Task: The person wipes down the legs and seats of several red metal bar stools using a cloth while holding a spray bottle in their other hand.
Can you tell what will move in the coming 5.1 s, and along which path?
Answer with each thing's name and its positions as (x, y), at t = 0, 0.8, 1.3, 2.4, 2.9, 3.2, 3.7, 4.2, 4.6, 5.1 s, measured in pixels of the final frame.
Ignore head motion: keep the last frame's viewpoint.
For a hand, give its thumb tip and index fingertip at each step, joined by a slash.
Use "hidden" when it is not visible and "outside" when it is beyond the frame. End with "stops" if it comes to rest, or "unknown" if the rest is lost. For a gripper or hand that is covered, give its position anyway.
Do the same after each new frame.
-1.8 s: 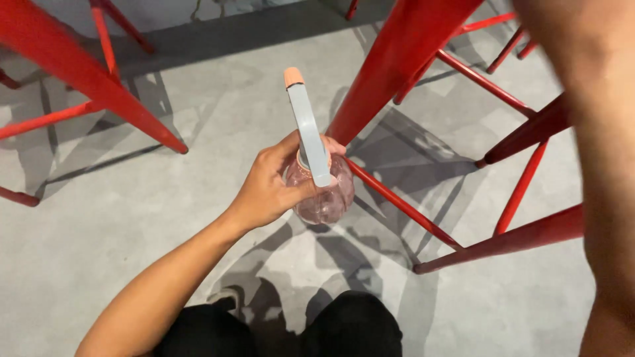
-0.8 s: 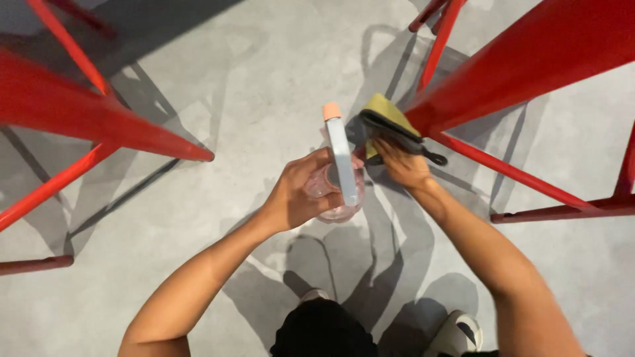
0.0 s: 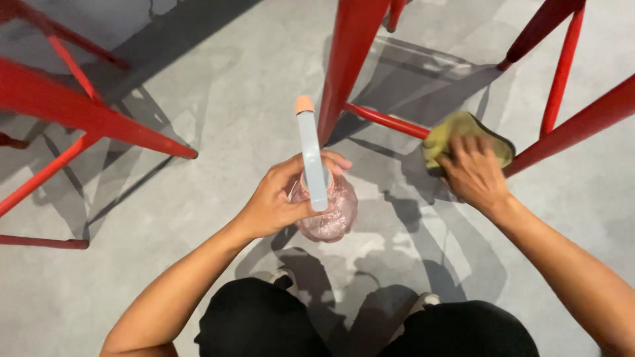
pink spray bottle with grey trigger head: (319, 188) (341, 210) (364, 207) (363, 193) (360, 184) (362, 183) (354, 184) (358, 184) (349, 193) (347, 186)
yellow-green cloth with dark trim: (464, 142) (423, 145) outside hidden (539, 126) (522, 138) (497, 155) (461, 123) (385, 104) (455, 125)
left hand: (330, 208)/(335, 178) (354, 213)/(355, 184) (381, 209)/(380, 196) (376, 197)/(379, 180) (375, 187)/(374, 174) (376, 187)/(374, 176) (369, 188)/(370, 173) (371, 193)/(374, 172) (363, 200)/(367, 179) (364, 198)/(365, 175)
right hand: (441, 178)/(436, 154) (425, 156)/(402, 148) outside unknown

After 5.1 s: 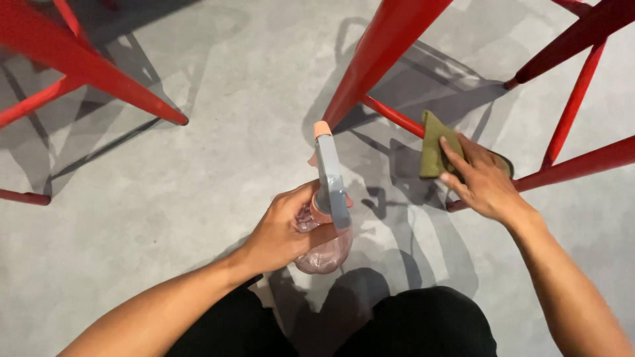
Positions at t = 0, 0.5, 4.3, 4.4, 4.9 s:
pink spray bottle with grey trigger head: (324, 216) (330, 218) (339, 242) stops
yellow-green cloth with dark trim: (449, 151) (411, 122) hidden hidden outside
left hand: (342, 231)/(346, 205) (347, 230)/(351, 205) (361, 252)/(362, 221) (362, 252)/(363, 223) (362, 257)/(361, 229)
right hand: (439, 176)/(444, 137) (412, 139)/(415, 107) unknown

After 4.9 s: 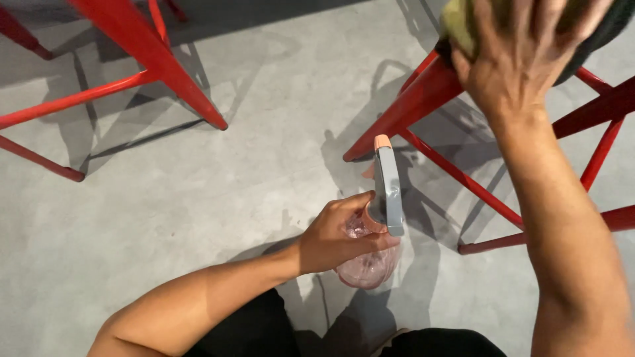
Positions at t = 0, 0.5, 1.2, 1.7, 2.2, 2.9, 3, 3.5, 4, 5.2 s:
pink spray bottle with grey trigger head: (374, 228) (375, 234) (375, 233) (380, 227) (374, 224) (362, 219) (366, 217) (370, 220) (390, 223) (358, 205)
yellow-green cloth with dark trim: (531, 28) (434, 91) (442, 71) (425, 85) (468, 48) (410, 138) (402, 131) (439, 157) (487, 186) (445, 70)
left hand: (392, 244)/(391, 222) (388, 249)/(393, 224) (390, 249)/(397, 219) (398, 244)/(400, 213) (395, 238)/(394, 215) (381, 233)/(381, 210) (387, 233)/(385, 210) (391, 230)/(387, 214) (409, 241)/(400, 222) (372, 223)/(377, 196)
right hand: (451, 83)/(458, 45) (413, 123)/(401, 90) (413, 101)/(409, 70) (399, 108)/(399, 84) (436, 63)/(434, 45) (402, 144)/(421, 133) (394, 139)/(414, 128) (425, 166)/(450, 157) (471, 195)/(498, 195) (424, 87)/(424, 57)

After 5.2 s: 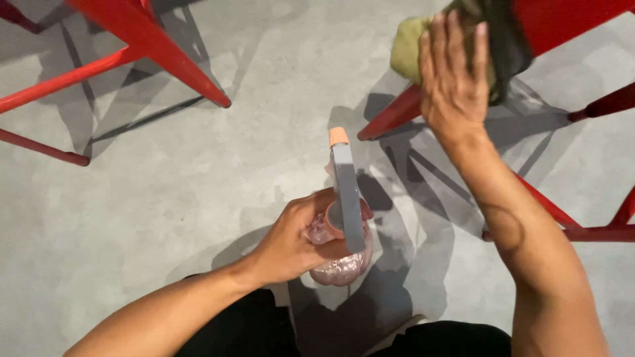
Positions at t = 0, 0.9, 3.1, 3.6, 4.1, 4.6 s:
pink spray bottle with grey trigger head: (341, 226) (358, 231) (392, 236) stops
yellow-green cloth with dark trim: (460, 52) (628, 107) hidden hidden hidden outside
left hand: (356, 248)/(363, 215) (376, 237)/(382, 215) (410, 242)/(416, 225) (405, 244)/(412, 227) (408, 246)/(415, 227) (406, 250)/(415, 229)
right hand: (434, 73)/(434, 36) (525, 136)/(572, 103) unknown

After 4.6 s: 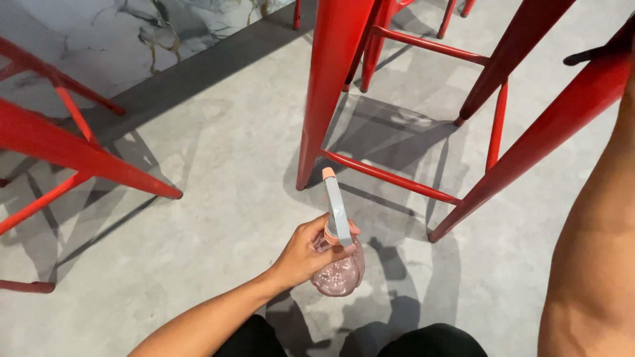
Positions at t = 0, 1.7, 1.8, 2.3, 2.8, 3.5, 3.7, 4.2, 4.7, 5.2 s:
pink spray bottle with grey trigger head: (336, 245) (334, 244) (332, 244) (329, 244) (324, 248) (327, 242) (326, 243) (316, 251) (326, 250) (321, 249)
yellow-green cloth with dark trim: (601, 52) (591, 64) (567, 80) (458, 180) (348, 160) (372, 163) (393, 169) (334, 152) (332, 151) (340, 150)
left hand: (352, 252)/(354, 233) (348, 256)/(350, 237) (347, 256)/(349, 237) (342, 257)/(345, 238) (337, 259)/(338, 239) (339, 257)/(344, 235) (337, 258)/(341, 236) (330, 261)/(332, 241) (339, 263)/(342, 240) (336, 262)/(338, 241)
right hand: (595, 15)/(586, 4) (560, 74)/outside (540, 97)/(617, 69) (437, 192)/(442, 170) (338, 167)/(352, 152) (363, 173)/(374, 158) (383, 178)/(394, 163) (324, 157)/(339, 148) (330, 155)/(333, 145) (334, 155)/(344, 147)

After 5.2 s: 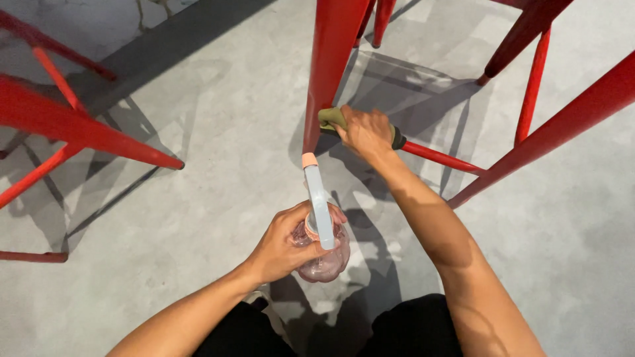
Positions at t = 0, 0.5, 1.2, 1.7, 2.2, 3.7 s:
pink spray bottle with grey trigger head: (319, 232) (325, 229) (341, 231) (333, 222) (331, 223) (344, 230)
yellow-green cloth with dark trim: (342, 122) (345, 128) outside (524, 144) (625, 147) (590, 18)
left hand: (334, 247)/(337, 224) (340, 242)/(341, 221) (350, 241)/(354, 219) (336, 217)/(344, 203) (342, 227)/(341, 216) (361, 240)/(360, 227)
right hand: (336, 127)/(347, 119) (353, 144)/(350, 120) outside (553, 149)/(525, 134) outside outside

